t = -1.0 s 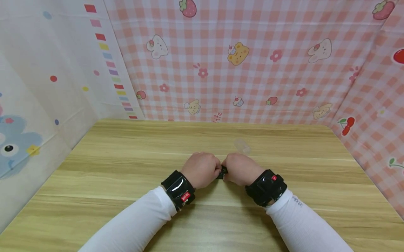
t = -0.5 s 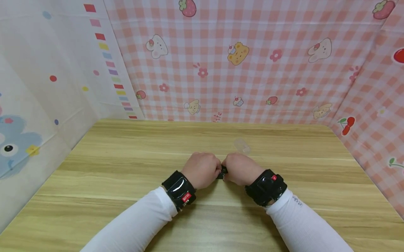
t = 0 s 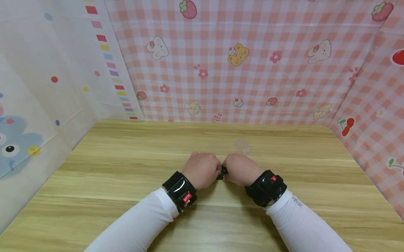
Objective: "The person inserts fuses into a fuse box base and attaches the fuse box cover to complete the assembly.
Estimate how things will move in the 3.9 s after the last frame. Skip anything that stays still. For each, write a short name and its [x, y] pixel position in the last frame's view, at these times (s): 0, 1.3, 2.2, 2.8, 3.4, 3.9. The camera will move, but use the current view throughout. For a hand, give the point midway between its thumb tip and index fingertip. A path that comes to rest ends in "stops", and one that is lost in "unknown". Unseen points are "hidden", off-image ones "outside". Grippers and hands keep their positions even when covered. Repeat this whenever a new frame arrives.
black fuse box base with colored fuses: [220, 174] [212, 172] stops
left hand: [218, 171] [203, 166] [200, 170] stops
right hand: [226, 175] [224, 176] [223, 176] [223, 172] [236, 141] [238, 144]

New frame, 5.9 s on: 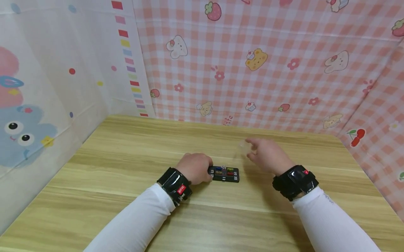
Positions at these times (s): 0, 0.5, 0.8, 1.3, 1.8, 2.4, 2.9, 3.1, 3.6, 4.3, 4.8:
clear plastic fuse box cover: [243, 149] [236, 155] [231, 158] [228, 163] [225, 165] [223, 168] stops
right hand: [243, 146] [235, 153] [230, 157] [227, 161] [224, 164] [223, 166] [222, 167] stops

